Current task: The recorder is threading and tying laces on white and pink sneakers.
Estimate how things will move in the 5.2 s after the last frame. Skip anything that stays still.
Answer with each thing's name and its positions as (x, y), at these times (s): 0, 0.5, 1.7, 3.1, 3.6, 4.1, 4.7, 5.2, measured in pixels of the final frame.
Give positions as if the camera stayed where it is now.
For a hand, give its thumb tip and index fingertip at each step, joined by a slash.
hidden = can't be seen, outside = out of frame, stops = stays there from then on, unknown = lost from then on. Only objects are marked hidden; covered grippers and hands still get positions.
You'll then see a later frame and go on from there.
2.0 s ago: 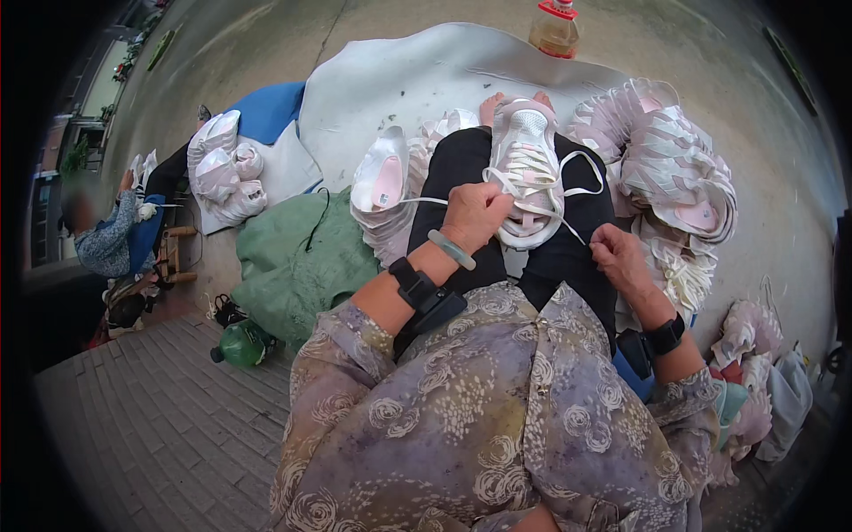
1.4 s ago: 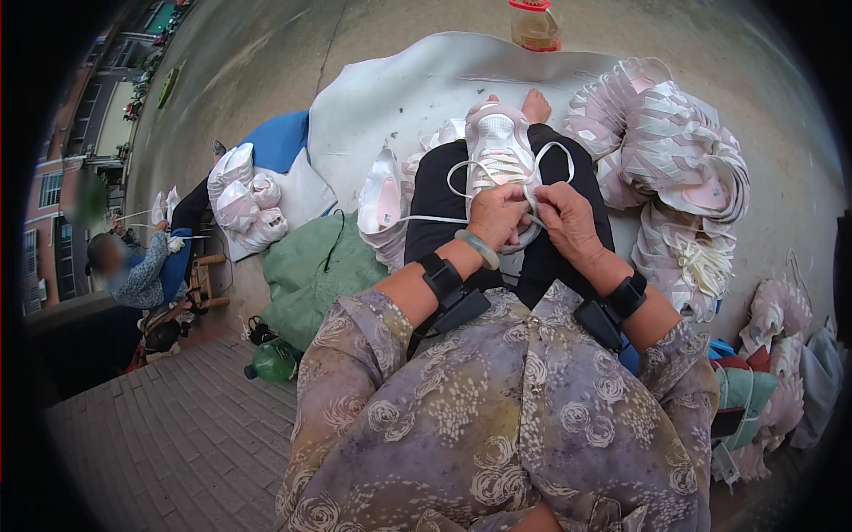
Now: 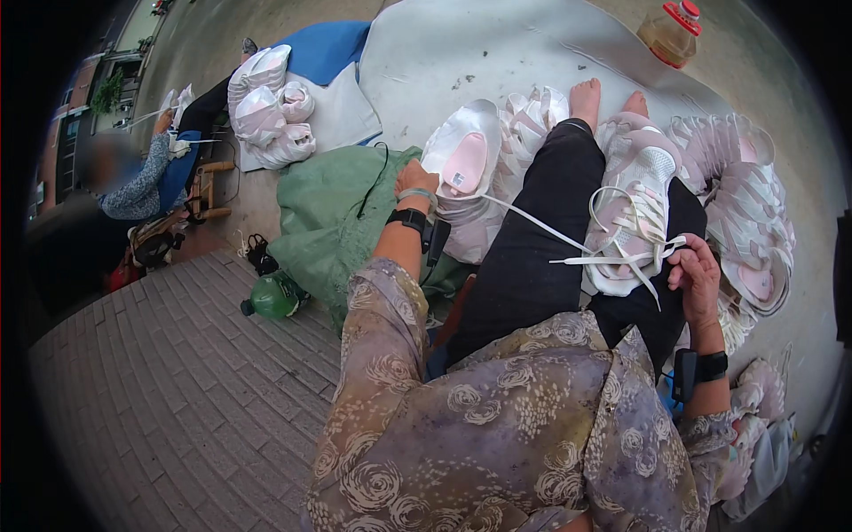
white and pink sneaker upper: (463, 153) (468, 155) (528, 192) (622, 205) (615, 214) (622, 217) (633, 217) (629, 208)
white shoelace: (626, 239) (629, 255) (613, 209) hidden hidden hidden hidden hidden
left hand: (432, 176)/(419, 169) (418, 166)/(412, 161) (483, 238)/(496, 222) (613, 289)/(628, 272) (569, 171)/(558, 171) (633, 118)/(617, 114) (613, 224)/(598, 178) (587, 218)/(573, 205)
right hand: (687, 250)/(681, 236) (692, 257)/(686, 242) (641, 236)/(662, 198) (637, 253)/(656, 232) (643, 255)/(655, 244) (636, 280)/(649, 264) (648, 267)/(653, 268) (647, 248)/(656, 250)

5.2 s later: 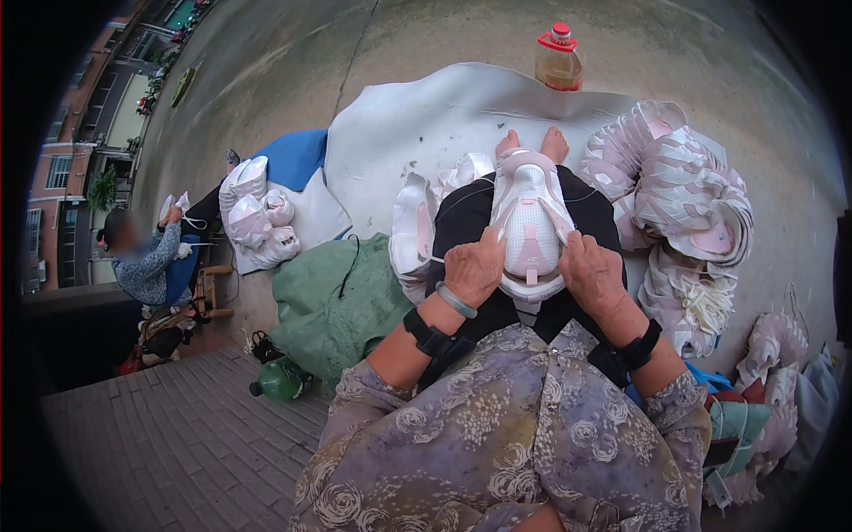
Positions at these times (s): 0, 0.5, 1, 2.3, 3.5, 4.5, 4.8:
white shoelace: hidden hidden hidden (649, 253) (561, 251) (542, 209) (543, 207)
left hand: (505, 246)/(491, 240) (515, 240)/(497, 233) (505, 260)/(488, 248) (519, 216)/(523, 193) (540, 260)/(543, 261) (532, 214)/(522, 200) (537, 211)/(525, 201)
right hand: (567, 252)/(575, 251) (561, 245)/(563, 236) (547, 256)/(555, 248) (597, 254)/(601, 252) (588, 247)/(589, 250) (562, 215)/(562, 212) (563, 213)/(561, 211)

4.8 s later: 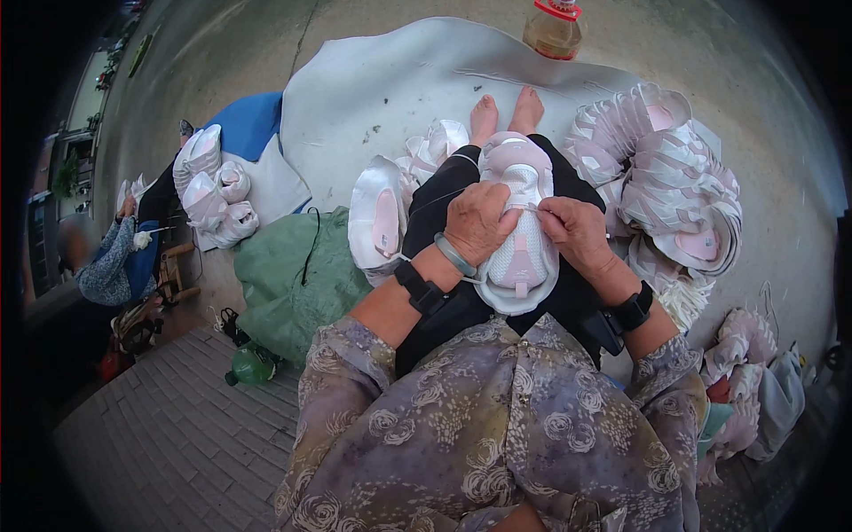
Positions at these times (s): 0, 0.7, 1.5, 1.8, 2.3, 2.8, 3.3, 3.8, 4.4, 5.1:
left hand: (517, 212)/(505, 200) (513, 209)/(503, 200) (512, 210)/(501, 201) (513, 211)/(500, 202) (510, 225)/(504, 207) (512, 223)/(507, 207) (511, 215)/(511, 205) (509, 214)/(509, 212) (466, 193)/(459, 193) (479, 227)/(489, 205)
right hand: (546, 216)/(544, 212) (541, 216)/(541, 210) (538, 217)/(542, 214) (538, 213)/(539, 209) (539, 211)/(544, 207) (539, 213)/(543, 213) (528, 210)/(531, 210) (516, 205)/(519, 203) (562, 223)/(554, 204) (572, 225)/(574, 217)

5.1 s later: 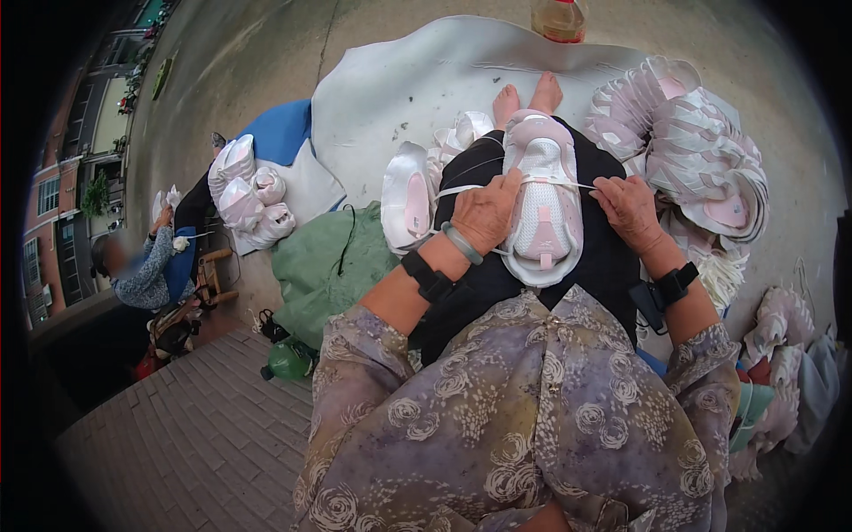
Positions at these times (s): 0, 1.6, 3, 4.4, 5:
white shoelace: (543, 181) (536, 203) (540, 179) stops
left hand: (506, 200)/(512, 177) (75, 170)/(79, 166) (511, 191)/(503, 194) (534, 204)/(521, 171) (525, 194)/(523, 186)
right hand: (597, 193)/(599, 185) (827, 204)/(827, 200) (565, 183)/(567, 178) (555, 189)/(555, 182) (535, 194)/(540, 187)

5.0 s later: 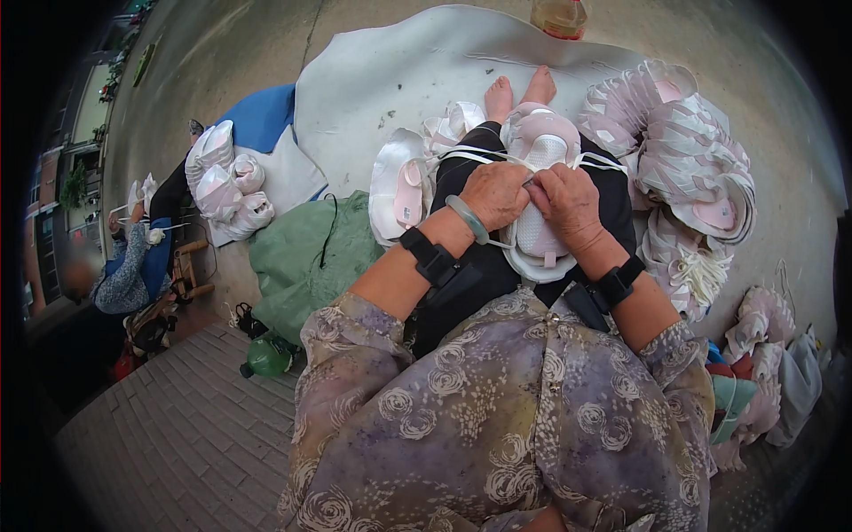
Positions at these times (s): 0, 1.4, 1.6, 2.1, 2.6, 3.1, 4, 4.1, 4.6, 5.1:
white and pink sneaker upper: (541, 193) (529, 189) (532, 183) (517, 189) (523, 187) (529, 191) (535, 190) (535, 190) (538, 189) (542, 191)
white shoelace: (535, 170) (546, 181) (551, 177) (539, 183) (542, 185) (544, 182) (562, 185) (562, 185) (574, 173) (539, 185)
left hand: (524, 190)/(521, 181) (513, 170)/(517, 154) (515, 171)/(521, 159) (503, 170)/(504, 171) (501, 163)/(500, 156) (510, 183)/(507, 167) (542, 190)/(533, 166) (543, 189)/(534, 175) (558, 183)/(556, 176) (390, 232)/(383, 234)
right hand: (533, 189)/(539, 183) (620, 236)/(625, 231) (588, 217)/(592, 201) (554, 212)/(559, 207) (626, 264)/(627, 274) (609, 242)/(625, 225) (568, 204)/(567, 174) (570, 205)/(565, 180) (570, 186)/(559, 172) (559, 217)/(584, 169)

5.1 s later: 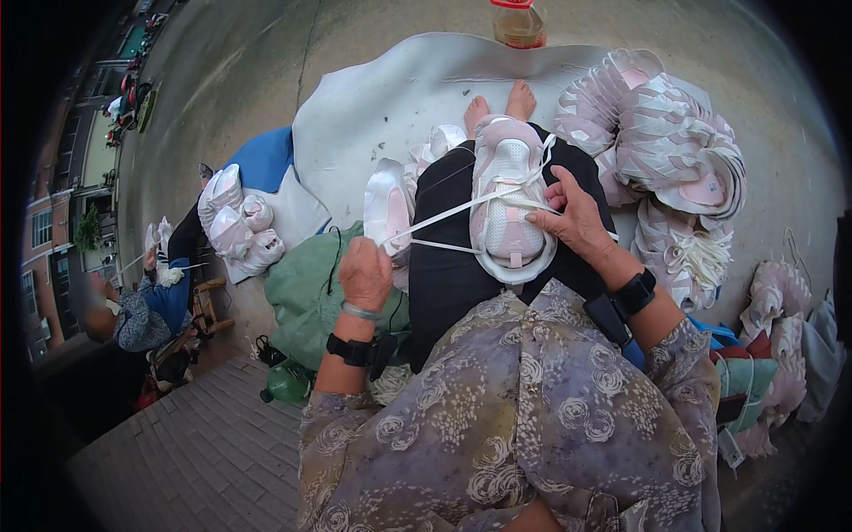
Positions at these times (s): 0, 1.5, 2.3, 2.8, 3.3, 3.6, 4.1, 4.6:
white shoelace: (506, 193) (489, 193) (508, 202) (489, 230) (516, 191) (510, 177) (503, 188) (576, 254)
left hand: (378, 255)/(372, 258) (180, 306)/(192, 312) (169, 301)/(170, 284) (166, 208)/(171, 183) (476, 170)/(471, 135) (510, 175)/(496, 136) (511, 184)/(491, 125) (542, 302)/(537, 307)
right hand: (528, 219)/(549, 169) (537, 160)/(540, 174) (691, 228)/(675, 214) unknown

